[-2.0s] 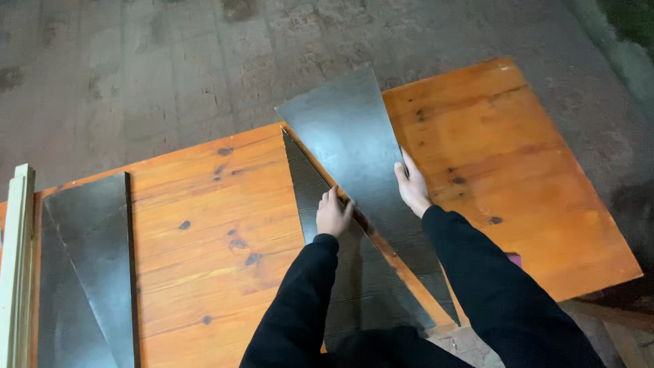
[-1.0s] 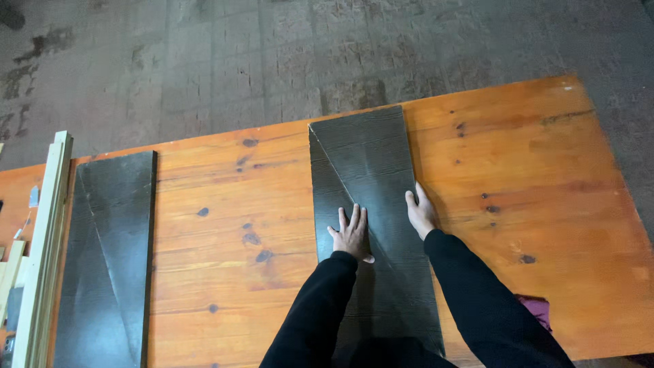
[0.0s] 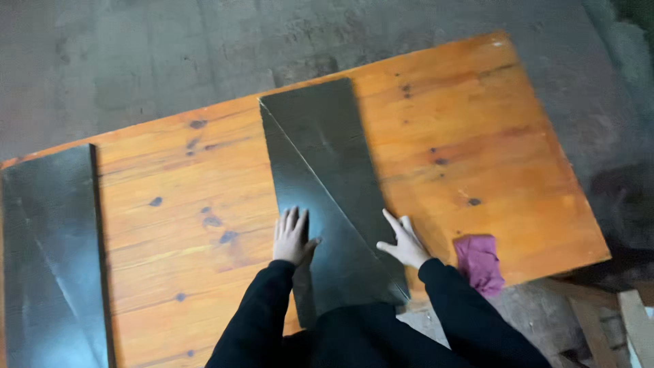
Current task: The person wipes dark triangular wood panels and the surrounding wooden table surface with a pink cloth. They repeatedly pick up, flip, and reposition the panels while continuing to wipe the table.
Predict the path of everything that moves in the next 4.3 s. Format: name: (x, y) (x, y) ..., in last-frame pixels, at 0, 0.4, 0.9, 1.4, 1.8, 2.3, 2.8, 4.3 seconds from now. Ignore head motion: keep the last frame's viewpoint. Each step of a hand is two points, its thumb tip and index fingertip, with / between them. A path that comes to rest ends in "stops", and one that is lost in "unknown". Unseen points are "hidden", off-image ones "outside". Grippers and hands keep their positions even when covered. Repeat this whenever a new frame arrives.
left hand: (319, 244)/(308, 209) (329, 301)/(316, 252) (334, 305)/(316, 255) (334, 307)/(316, 256) (334, 309)/(315, 255) (333, 307)/(317, 253) (295, 277)/(285, 257) (102, 267)/(69, 246)
right hand: (378, 245)/(384, 210) (380, 267)/(391, 220) (383, 273)/(392, 224) (385, 271)/(391, 222) (383, 270)/(391, 220) (387, 268)/(390, 218) (344, 275)/(347, 251) (71, 268)/(73, 258)

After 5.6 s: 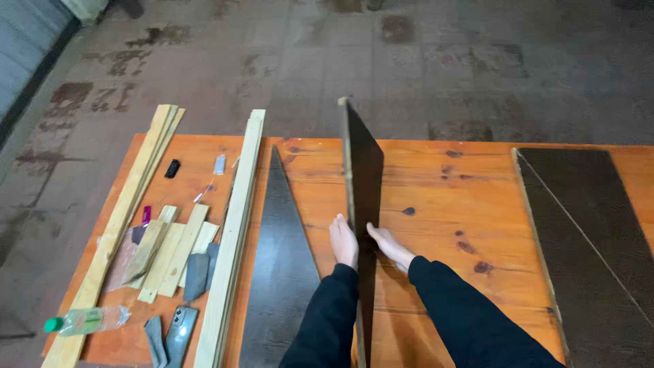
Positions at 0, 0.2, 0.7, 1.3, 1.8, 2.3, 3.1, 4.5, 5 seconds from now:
dark triangular wood panel: (363, 189) (394, 188) (426, 195) (537, 183) (620, 224) (590, 226) (571, 223) (561, 221) (558, 220)
left hand: (340, 214)/(345, 218) (368, 219)/(382, 224) (395, 234)/(383, 235) (506, 228)/(485, 228) (613, 267)/(582, 254) (625, 301)/(596, 268) (572, 299)/(557, 276) (547, 309)/(540, 277) (545, 307)/(541, 275)
right hand: (361, 219)/(368, 227) (382, 207)/(394, 210) (443, 214)/(447, 207) (587, 240)/(591, 234) outside (629, 246)/(625, 239) (607, 255)/(608, 251) (592, 305)/(597, 286) (596, 305)/(599, 286)

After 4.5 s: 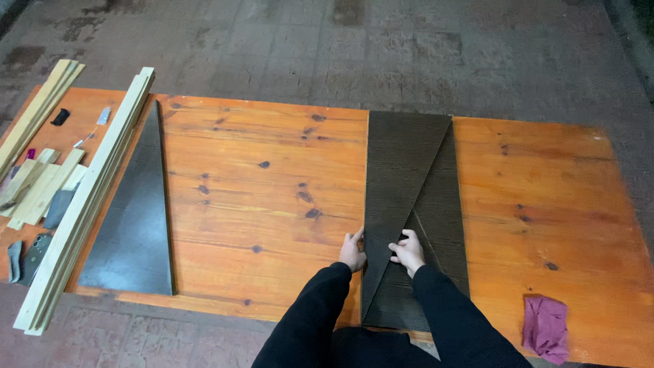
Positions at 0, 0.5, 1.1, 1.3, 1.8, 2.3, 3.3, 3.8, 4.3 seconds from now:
dark triangular wood panel: (396, 179) (395, 178) (395, 178) (395, 178) (393, 161) stops
dark triangular wood panel: (136, 227) (136, 227) (136, 227) (136, 227) (136, 227) (136, 227) (143, 219) (132, 216) (168, 200)
left hand: (364, 250)/(364, 224) (363, 248)/(364, 222) (371, 272)/(362, 242) (371, 272)/(362, 241) (362, 265)/(353, 238) (258, 242)/(259, 229) (131, 223)/(117, 225) (103, 190)/(107, 199) (160, 201)/(171, 194)
right hand: (388, 243)/(403, 231) (389, 243)/(403, 230) (385, 246)/(403, 232) (387, 246)/(403, 232) (381, 241)/(397, 224) (286, 236)/(284, 228) (143, 220)/(165, 216) (143, 208)/(157, 210) (162, 174)/(191, 176)

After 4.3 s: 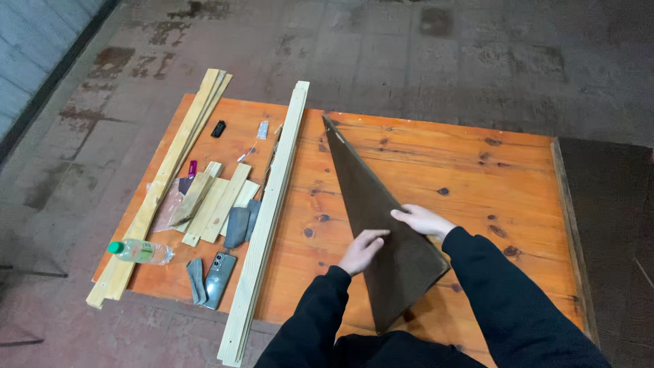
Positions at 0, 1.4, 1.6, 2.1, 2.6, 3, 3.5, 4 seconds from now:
dark triangular wood panel: (386, 237) (575, 362) outside outside outside outside outside outside
left hand: (380, 238)/(387, 230) (541, 318)/(534, 323) (607, 339)/(588, 335) outside (628, 281)/(629, 277) (614, 308)/(603, 289) (622, 319)/(606, 290) (600, 326)/(605, 287)
right hand: (388, 210)/(398, 210) outside outside outside outside outside outside outside

